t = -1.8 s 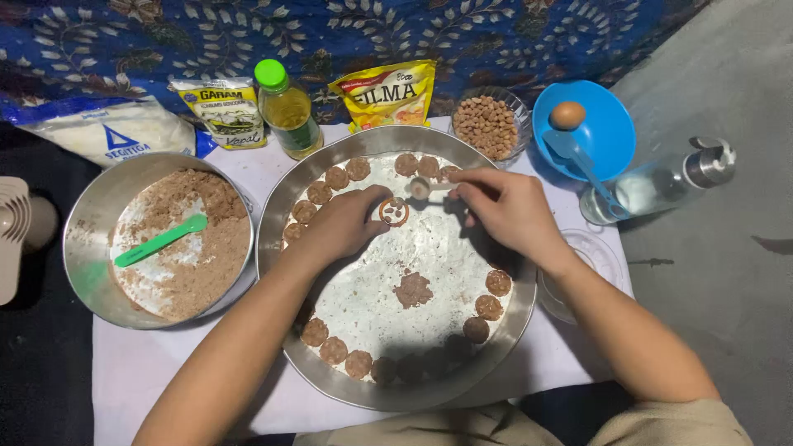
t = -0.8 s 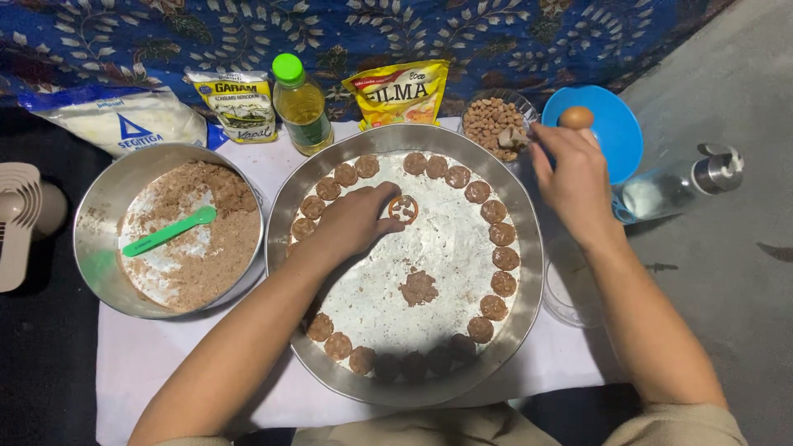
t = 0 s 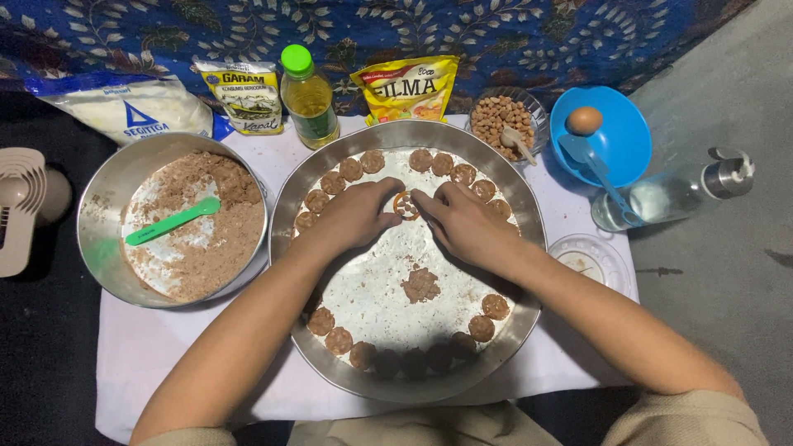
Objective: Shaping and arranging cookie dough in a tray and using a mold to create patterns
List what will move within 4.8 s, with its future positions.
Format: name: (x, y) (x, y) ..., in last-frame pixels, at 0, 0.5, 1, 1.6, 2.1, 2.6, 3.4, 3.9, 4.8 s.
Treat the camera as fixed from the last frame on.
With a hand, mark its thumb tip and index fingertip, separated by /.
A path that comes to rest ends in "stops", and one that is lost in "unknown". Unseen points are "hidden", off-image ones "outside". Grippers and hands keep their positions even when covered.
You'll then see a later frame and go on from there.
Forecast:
left hand: (398, 219)/(401, 189) (396, 220)/(402, 189) (398, 218)/(401, 189) (398, 222)/(399, 182) (400, 237)/(402, 187) (391, 282)/(392, 261) (394, 307)/(384, 293) (394, 306)/(388, 286) (394, 303)/(387, 282)
right hand: (434, 224)/(416, 201) (436, 220)/(423, 195) (431, 228)/(421, 203) (439, 231)/(433, 217) (437, 295)/(424, 272) (432, 302)/(420, 279) (428, 292)/(419, 283) (442, 274)/(437, 275) (433, 260)/(427, 261)

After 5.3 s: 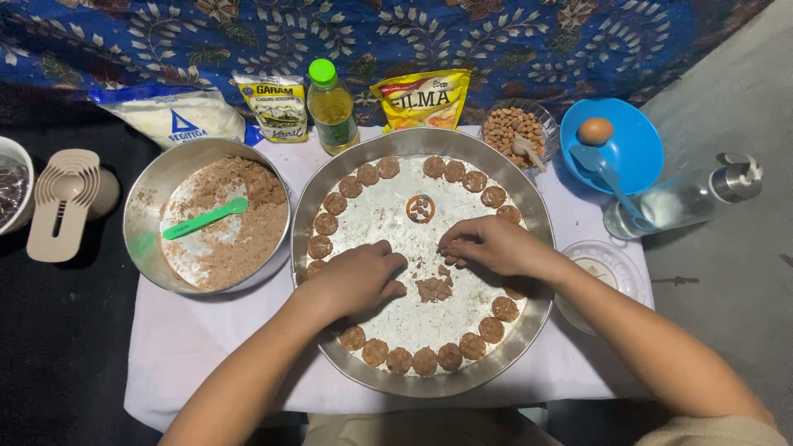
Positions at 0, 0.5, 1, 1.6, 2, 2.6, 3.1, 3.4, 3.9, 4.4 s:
small piece of brown cookie dough: (444, 251) (436, 235) (418, 203) stops
left hand: (403, 290)/(398, 271) (403, 283)/(410, 245) (399, 201)/(410, 180) (407, 199)/(415, 188) (420, 212)/(419, 210) (412, 191)/(418, 203) (420, 210)/(420, 209) (426, 201)/(424, 205) (423, 209)/(421, 209) (412, 202)/(410, 204)
right hand: (450, 252)/(439, 249) (437, 231)/(432, 232) (431, 210)/(416, 196) (431, 198)/(421, 195) (424, 221)/(420, 201) (429, 214)/(429, 198) (429, 213)/(427, 209) (430, 214)/(427, 202) (429, 214)/(428, 209) (430, 206)/(431, 204)

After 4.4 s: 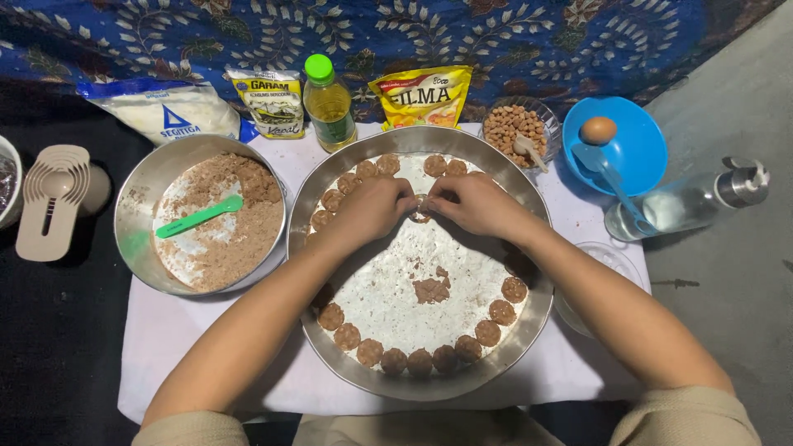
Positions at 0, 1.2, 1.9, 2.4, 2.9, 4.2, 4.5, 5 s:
left hand: (410, 201)/(408, 203) (408, 224)/(408, 214) (413, 214)/(414, 214) (407, 223)/(413, 213) (414, 248)/(420, 212) (433, 233)/(431, 229) (427, 213)/(426, 217) (410, 202)/(411, 199)
right hand: (428, 206)/(430, 203) (426, 211)/(425, 206) (434, 203)/(433, 197) (434, 204)/(438, 202) (440, 208)/(431, 202) (440, 237)/(434, 225) (435, 222)/(435, 211) (430, 198)/(428, 190)

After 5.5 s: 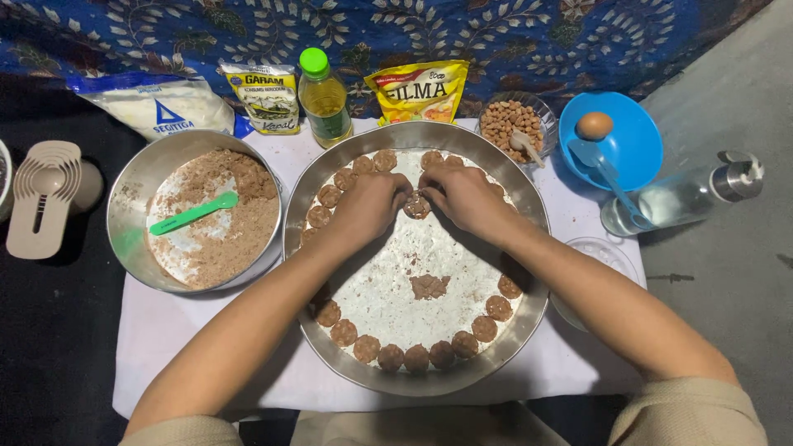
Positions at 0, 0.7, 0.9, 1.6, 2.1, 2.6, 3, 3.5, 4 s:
left hand: (401, 197)/(406, 197) (401, 222)/(408, 208) (397, 229)/(404, 206) (413, 251)/(417, 206) (409, 252)/(411, 204) (416, 254)/(411, 204) stops
right hand: (425, 190)/(422, 187) (423, 196)/(417, 192) (423, 202)/(416, 199) (430, 207)/(421, 197) (440, 232)/(428, 214) (447, 234)/(426, 199) (448, 230)/(418, 202) (449, 231)/(421, 201) (449, 236)/(424, 207)

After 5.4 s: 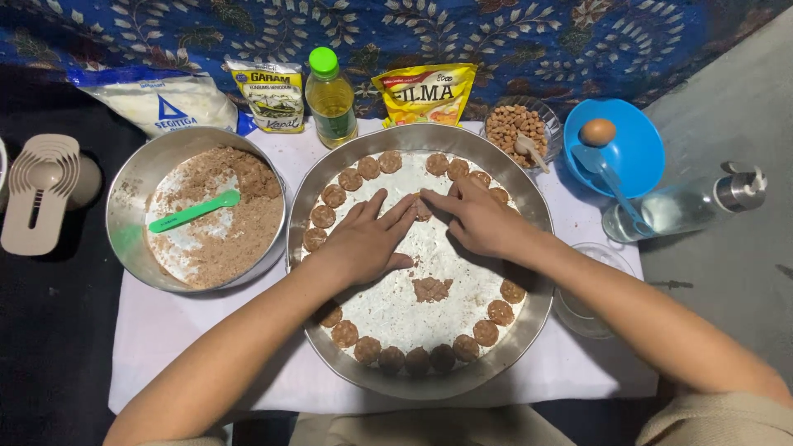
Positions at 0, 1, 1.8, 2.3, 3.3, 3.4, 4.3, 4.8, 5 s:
left hand: (411, 263)/(413, 211) (412, 258)/(411, 210) (409, 251)/(411, 205) (408, 235)/(409, 194) (418, 221)/(419, 190) stops
right hand: (454, 221)/(426, 194) (444, 233)/(424, 216) (437, 229)/(416, 204) (448, 221)/(425, 192) (443, 219)/(425, 204) (444, 217)/(423, 202) (438, 218)/(420, 215) (440, 220)/(417, 205) (443, 217)/(421, 197)

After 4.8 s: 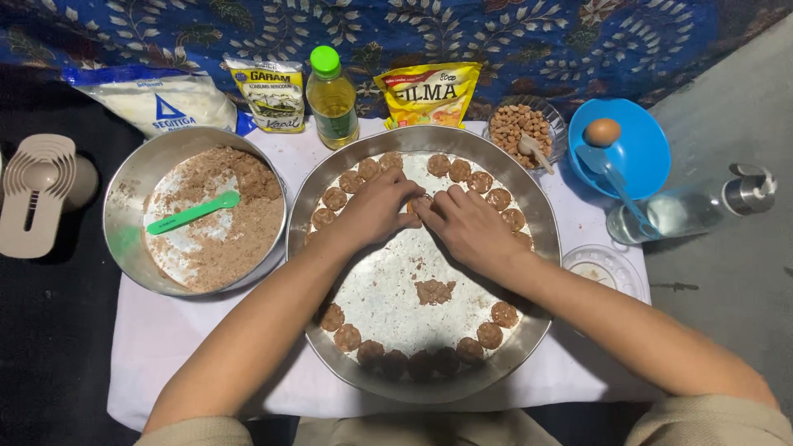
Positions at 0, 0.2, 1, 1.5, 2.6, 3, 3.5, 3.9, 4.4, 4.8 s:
right hand: (442, 223)/(419, 208) (445, 219)/(423, 200) (444, 217)/(420, 202) (454, 230)/(431, 209) (450, 237)/(432, 217) (451, 241)/(429, 220) (448, 231)/(426, 212) (449, 220)/(422, 209) (453, 219)/(428, 203) (453, 227)/(432, 206)

